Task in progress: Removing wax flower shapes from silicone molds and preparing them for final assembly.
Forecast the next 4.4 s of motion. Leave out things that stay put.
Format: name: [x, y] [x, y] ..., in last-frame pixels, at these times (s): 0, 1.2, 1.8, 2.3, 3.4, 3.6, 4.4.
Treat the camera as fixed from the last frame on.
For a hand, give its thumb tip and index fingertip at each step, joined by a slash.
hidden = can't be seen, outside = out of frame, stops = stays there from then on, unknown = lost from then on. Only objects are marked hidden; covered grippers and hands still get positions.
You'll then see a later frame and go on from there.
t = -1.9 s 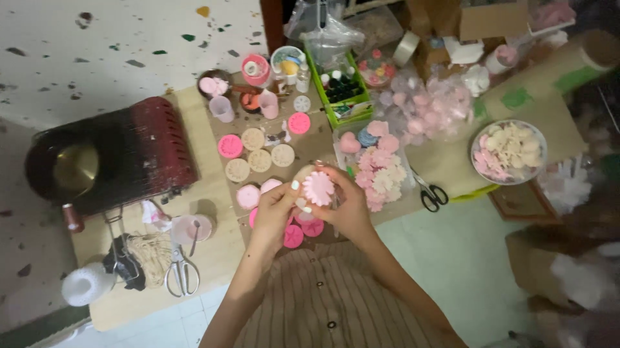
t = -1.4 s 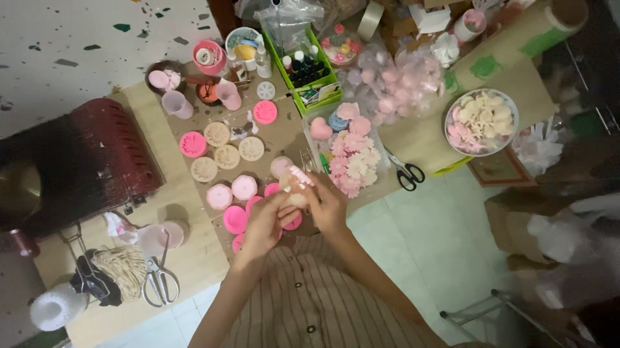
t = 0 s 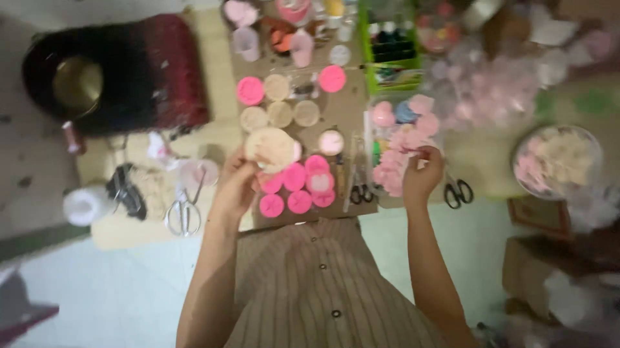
beige silicone flower mold: [269, 150] [149, 205] [188, 175] [193, 170] [254, 151] [260, 149] [276, 152]
left hand: [257, 168]/[257, 149] [138, 218]/[144, 198] [168, 183]/[184, 172] [176, 178]/[187, 166] [251, 157]/[262, 154] [256, 158]/[265, 151] [265, 149]/[283, 146]
right hand: [415, 158]/[420, 150] [241, 195]/[236, 193] [235, 189]/[231, 179] [248, 183]/[240, 175] [270, 164]/[270, 154] [272, 163]/[273, 156] [290, 163]/[290, 157]

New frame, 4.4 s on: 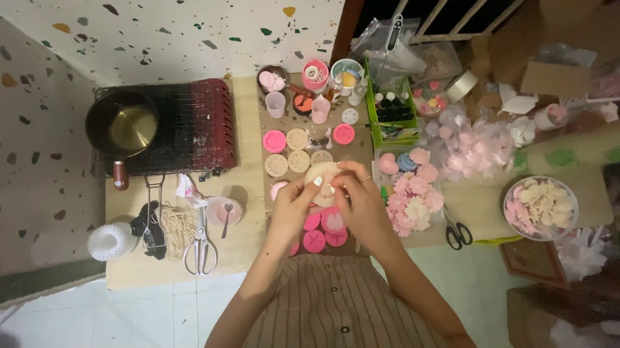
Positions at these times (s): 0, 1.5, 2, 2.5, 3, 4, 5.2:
beige silicone flower mold: [324, 183] [352, 192] [349, 196] [344, 192] [328, 198] [352, 191] [361, 190]
wooden skewer: hidden hidden hidden hidden hidden [411, 204] [428, 220]
left hand: [315, 180]/[326, 180] [340, 190]/[352, 191] [343, 201]/[350, 196] [342, 193]/[344, 191] [325, 194]/[329, 194] [345, 189]/[351, 190] [352, 191]/[358, 183]
right hand: [336, 190]/[337, 185] [365, 201]/[365, 193] [362, 201]/[360, 194] [360, 194]/[356, 186] [353, 215]/[359, 222] [395, 201]/[409, 197] [386, 202]/[406, 203]

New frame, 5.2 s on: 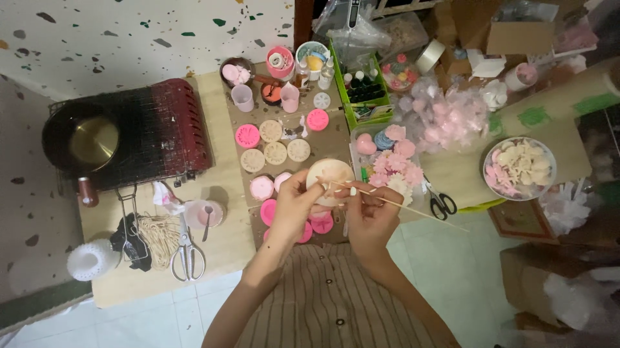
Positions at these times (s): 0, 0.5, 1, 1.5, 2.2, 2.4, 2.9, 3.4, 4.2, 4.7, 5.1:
beige silicone flower mold: [330, 182] [332, 179] [335, 182] [332, 180] [325, 188] [317, 178] [317, 141] [319, 147] stops
wooden skewer: [397, 205] [395, 198] [398, 184] [392, 187] [348, 156] [334, 148] [318, 115] [295, 142] hidden hidden hidden
left hand: [321, 184]/[326, 175] [320, 179]/[328, 176] [326, 184]/[332, 179] [320, 179]/[326, 179] [313, 186]/[321, 188] [306, 179]/[313, 182] [291, 152]/[299, 155] [232, 174]/[236, 169] [315, 218]/[305, 196] [315, 222]/[310, 204] [325, 212]/[326, 200]
right hand: [354, 193]/[373, 191] [354, 189]/[370, 184] [359, 182]/[376, 177] [386, 184]/[396, 179] [332, 190]/[336, 178] [331, 177]/[334, 173] [325, 138]/[331, 136] [318, 141]/[319, 140] [326, 203]/[329, 202] [326, 205]/[327, 196] [331, 202]/[337, 197]

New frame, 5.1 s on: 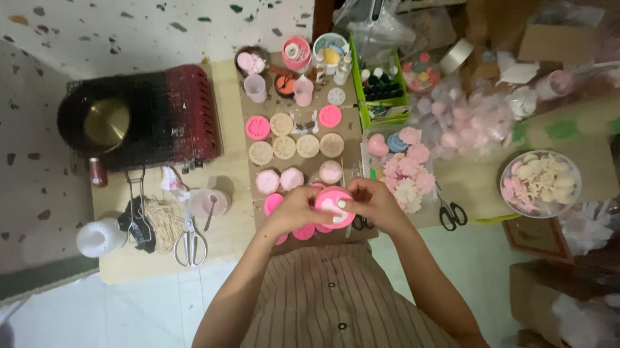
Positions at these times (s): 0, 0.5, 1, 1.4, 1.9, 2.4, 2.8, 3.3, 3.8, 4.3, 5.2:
hot pink silicone flower mold: [334, 207] [340, 206] [342, 193] [344, 197] [340, 184] [343, 205] [342, 203] [341, 192] [345, 202] [341, 192] [342, 185]
pale pink wax flower: [334, 207] [341, 206] [342, 193] [345, 200] [341, 188] [344, 208] [341, 205] [343, 196] [347, 204] [343, 194] [343, 188]
left hand: [335, 215]/[337, 201] [345, 227]/[348, 211] [350, 212]/[352, 198] [349, 206]/[355, 189] [347, 192]/[350, 172] [346, 208]/[352, 199] [342, 201]/[352, 191] [343, 193]/[348, 184] [343, 197]/[353, 191] [340, 188]/[347, 184] [336, 180]/[341, 178]
right hand: [342, 203]/[348, 199] [358, 192]/[350, 192] [358, 191]/[357, 186] [365, 202]/[358, 199] [360, 198]/[358, 187] [364, 221]/[358, 213] [362, 216]/[354, 207] [353, 199]/[351, 192] [364, 223]/[354, 213] [356, 213]/[354, 211] [353, 211]/[351, 203]

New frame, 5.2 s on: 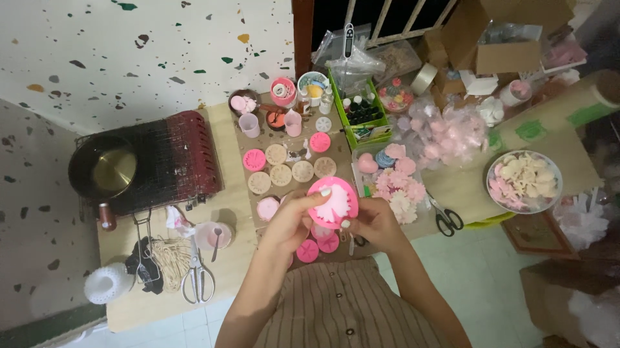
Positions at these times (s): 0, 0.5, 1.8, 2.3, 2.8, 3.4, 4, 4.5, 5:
hot pink silicone flower mold: [332, 202] [331, 199] [339, 190] [344, 199] [349, 202] [335, 206] [326, 204] [201, 201] [189, 222]
pale pink wax flower: [333, 203] [334, 201] [343, 195] [352, 206] [356, 210] [349, 206] [398, 180] hidden hidden
left hand: [324, 194]/[330, 193] [325, 190]/[328, 190] [329, 193]/[333, 187] [328, 200]/[335, 196] [334, 201]/[341, 199] [321, 204]/[329, 206] [306, 204]/[308, 198] [186, 213]/[190, 204] [176, 232]/[180, 224]
right hand: [344, 223]/[342, 216] [378, 194]/[353, 187] [335, 207]/[353, 179] [339, 213]/[355, 184] [347, 215]/[365, 188] [343, 214]/[356, 191] [393, 185]/[403, 173] [371, 184]/[369, 178] [256, 251]/[254, 247]

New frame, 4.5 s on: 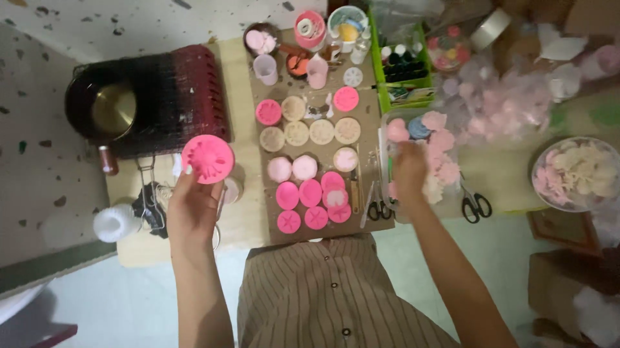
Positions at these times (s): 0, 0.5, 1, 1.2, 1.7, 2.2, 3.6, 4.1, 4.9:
hot pink silicone flower mold: [208, 159] [194, 180] [242, 164] [263, 157] [314, 173] [326, 177] [338, 172] [335, 173] [342, 179]
left hand: [191, 172]/[195, 161] [179, 192]/[184, 181] [225, 174]/[224, 161] [247, 170]/[244, 151] [298, 177]/[304, 153] [316, 189]/[315, 164] [326, 178]/[324, 157] [322, 180]/[312, 153] [336, 191]/[323, 167]
right hand: [402, 155]/[401, 147] [266, 206]/[264, 202] [271, 185]/[266, 175] [329, 154]/[329, 143] [340, 181]/[333, 170] [346, 187]/[372, 163] [360, 196]/[359, 181] [360, 203]/[359, 196] [363, 193]/[400, 177]

